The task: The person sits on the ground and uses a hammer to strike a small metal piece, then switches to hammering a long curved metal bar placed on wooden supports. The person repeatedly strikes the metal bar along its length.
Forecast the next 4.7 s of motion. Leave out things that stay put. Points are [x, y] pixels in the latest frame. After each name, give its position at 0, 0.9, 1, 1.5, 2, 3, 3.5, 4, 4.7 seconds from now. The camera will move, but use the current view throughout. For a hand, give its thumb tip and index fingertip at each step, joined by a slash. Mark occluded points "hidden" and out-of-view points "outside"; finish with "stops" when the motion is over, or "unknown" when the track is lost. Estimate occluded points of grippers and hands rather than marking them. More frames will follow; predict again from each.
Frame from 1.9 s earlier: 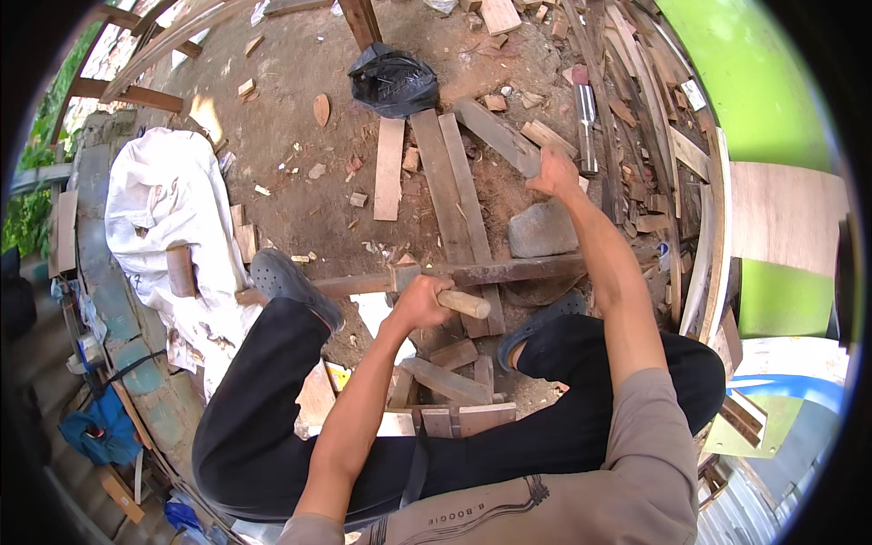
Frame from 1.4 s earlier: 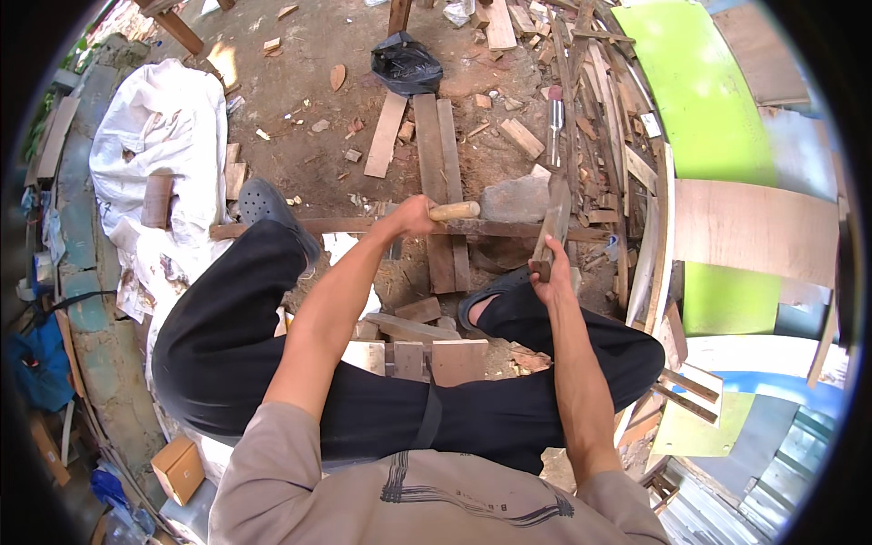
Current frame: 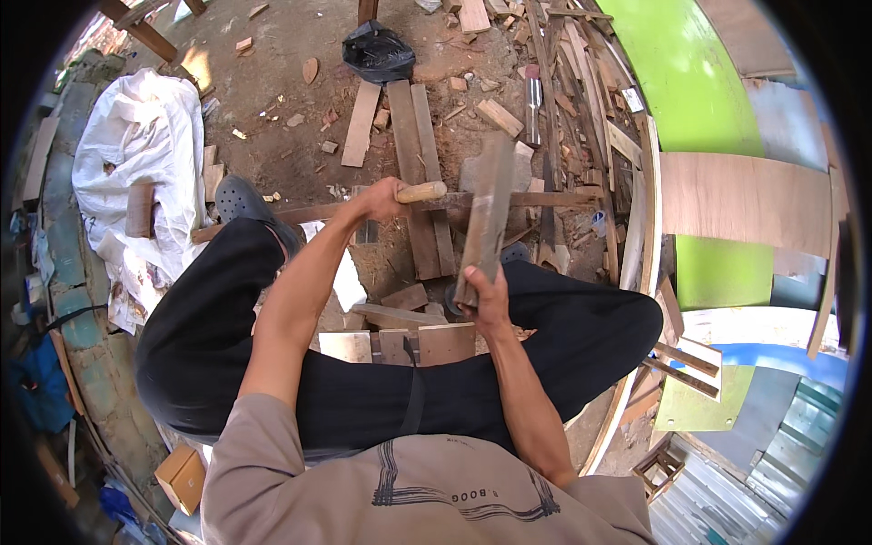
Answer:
claw hammer with wooden handle: [405, 195] [406, 189] [407, 188] [405, 195] [404, 187] [403, 191] [393, 189] [389, 192] [382, 192]
thick wooden plank offcut: [486, 218] [510, 204] [520, 202] [431, 188] [487, 210] [457, 205] [449, 201] [493, 203] [447, 207]
left hand: [405, 213]/[408, 204] [407, 209]/[407, 200] [407, 208]/[408, 200] [408, 209]/[412, 201] [412, 200]/[406, 197] [404, 204]/[401, 200] [397, 206]/[392, 200] [394, 212]/[392, 205] [390, 217]/[385, 210]
right hand: [469, 267]/[474, 255] [496, 241]/[496, 241] [504, 234]/[504, 234] [421, 281]/[439, 241] [485, 225]/[479, 227] [451, 244]/[471, 237] [442, 261]/[464, 243] [472, 246]/[492, 238] [451, 246]/[472, 234]

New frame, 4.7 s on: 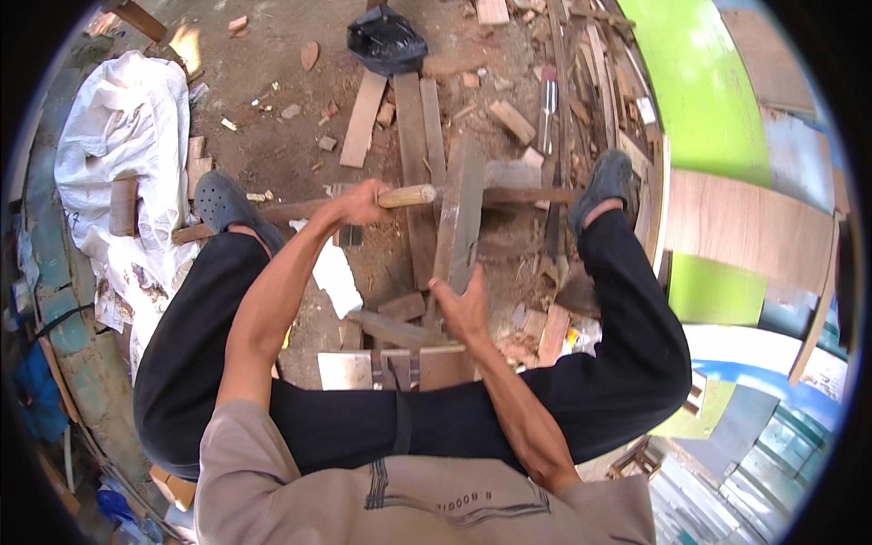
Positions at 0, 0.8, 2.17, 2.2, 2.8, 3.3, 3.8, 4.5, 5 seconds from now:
claw hammer with wooden handle: [387, 199] [379, 192] [385, 238] [384, 241] [383, 232] [393, 277] [406, 283] [398, 282] [336, 264]
thick wooden plank offcut: [458, 225] [451, 213] [488, 237] stops
small gray block: [350, 226] [350, 226] [333, 222] [332, 223] [339, 210] [315, 197] [327, 193] [326, 195] [301, 198]
left hand: [394, 228]/[389, 219] [386, 216]/[385, 207] [358, 225]/[355, 214] [355, 226]/[351, 214] [347, 220]/[321, 194] [322, 208]/[297, 189] [345, 209]/[316, 189] [357, 220]/[331, 199] [321, 200]/[290, 192]
right hand: [460, 268]/[481, 253] [423, 271]/[455, 259] [399, 233]/[399, 226] [397, 242]/[400, 234] [386, 246]/[383, 244] [392, 286]/[391, 272] [402, 296]/[404, 297] [394, 291]/[412, 289] [340, 275]/[357, 268]

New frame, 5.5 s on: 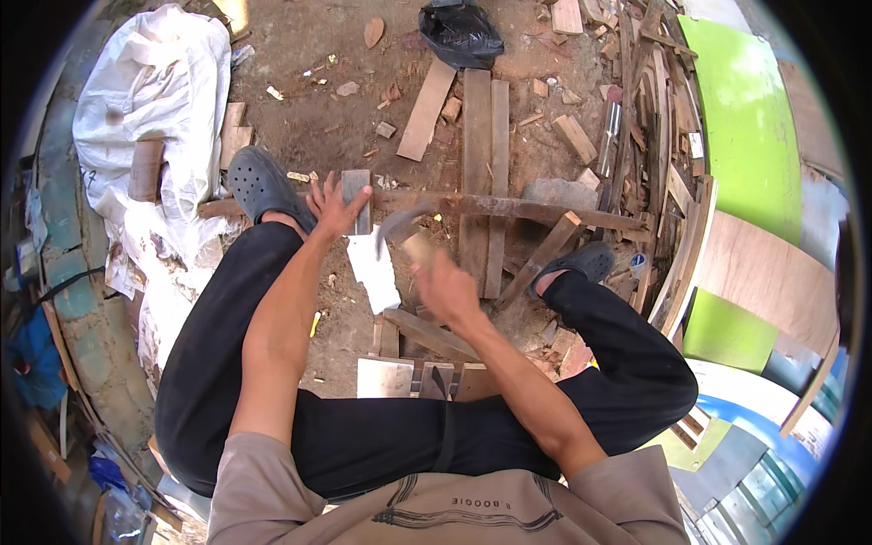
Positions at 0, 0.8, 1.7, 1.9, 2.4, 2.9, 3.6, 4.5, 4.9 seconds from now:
claw hammer with wooden handle: [421, 252] [554, 249] [493, 252] [540, 248] [514, 237] [402, 264] [445, 233] [555, 232] [533, 240]
right hand: [413, 275]/[428, 264] [560, 240]/[546, 238] [492, 249]/[485, 258] [541, 240]/[531, 247] [501, 228]/[495, 236] [400, 283]/[412, 252] [430, 253]/[437, 225] [556, 223]/[548, 224] [535, 235]/[524, 234]

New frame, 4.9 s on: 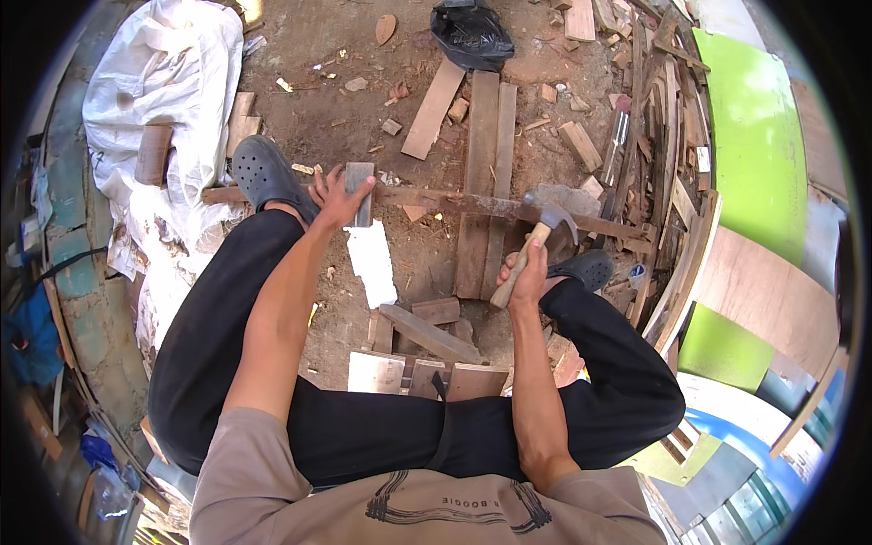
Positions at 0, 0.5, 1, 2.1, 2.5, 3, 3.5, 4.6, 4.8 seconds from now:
claw hammer with wooden handle: [533, 245] [500, 244] [438, 250] [507, 283] [520, 273] [487, 221] [500, 280] [474, 214] [480, 212]
small gray block: [358, 189] [358, 189] [357, 187] [375, 190] [437, 196] [426, 200] [438, 200] stops
left hand: [374, 184]/[345, 171] [374, 182]/[342, 171] [371, 178]/[338, 166] [377, 174]/[351, 158] [435, 169]/[415, 154] [435, 225]/[406, 198] [438, 220]/[421, 194] [433, 227]/[414, 208] [434, 225]/[416, 206]
right hand: [535, 241]/[525, 239] [502, 236]/[491, 237] [430, 269]/[453, 235] [510, 302]/[519, 271] [512, 299]/[525, 268] [490, 249]/[501, 220] [502, 297]/[503, 288] [483, 231]/[486, 220] [489, 231]/[495, 220]

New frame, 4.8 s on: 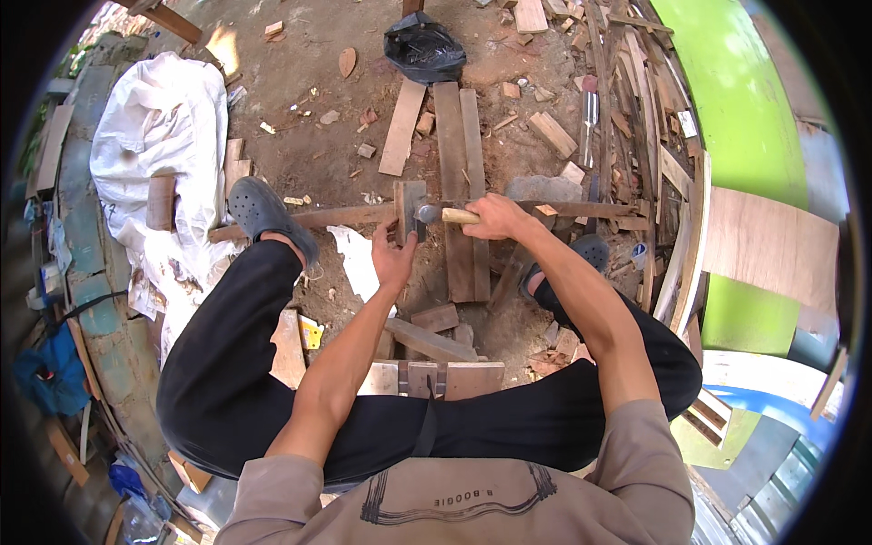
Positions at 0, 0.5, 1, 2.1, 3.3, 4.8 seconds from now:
claw hammer with wooden handle: [456, 215] [445, 215] [452, 208] [441, 208] [460, 210] [461, 198]
thick wooden plank offcut: [515, 266] [515, 266] [515, 266] [515, 266] [515, 266] [564, 250]
left hand: [414, 235]/[396, 220] [404, 231]/[375, 210] [410, 234]/[375, 207] [391, 188]/[383, 176] [473, 231]/[464, 219] [457, 211]/[453, 204]
right hand: [467, 232]/[473, 221] [442, 218]/[481, 227] [448, 214]/[498, 228] [449, 199]/[497, 218] [464, 213]/[496, 235] [543, 259]/[567, 264]

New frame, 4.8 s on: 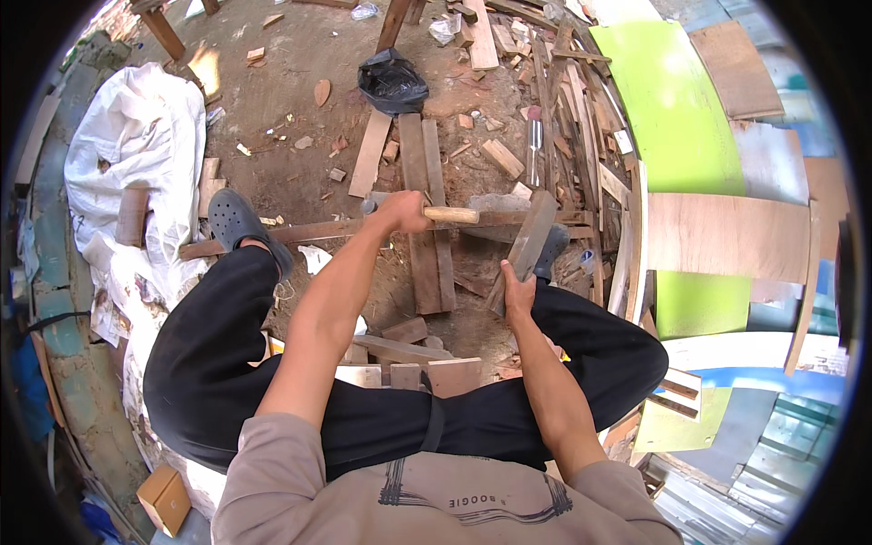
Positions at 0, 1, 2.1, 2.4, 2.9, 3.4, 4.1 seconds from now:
claw hammer with wooden handle: [428, 214] [421, 200] [412, 206] [406, 201] [409, 192] [403, 186] [388, 190]
thick wooden plank offcut: [523, 249] [459, 243] [521, 253] [468, 242] [471, 239] [514, 235] [532, 243]
left hand: [425, 225]/[420, 220] [418, 220]/[414, 211] [408, 225]/[409, 216] [405, 208]/[411, 198] [415, 213]/[414, 203] [412, 199]/[396, 194] [390, 202]/[378, 192]
right hand: [503, 266]/[523, 271] [453, 265]/[467, 257] [513, 258]/[515, 260] [450, 274]/[471, 261] [455, 261]/[471, 255] [503, 256]/[514, 247] [521, 240]/[521, 249]

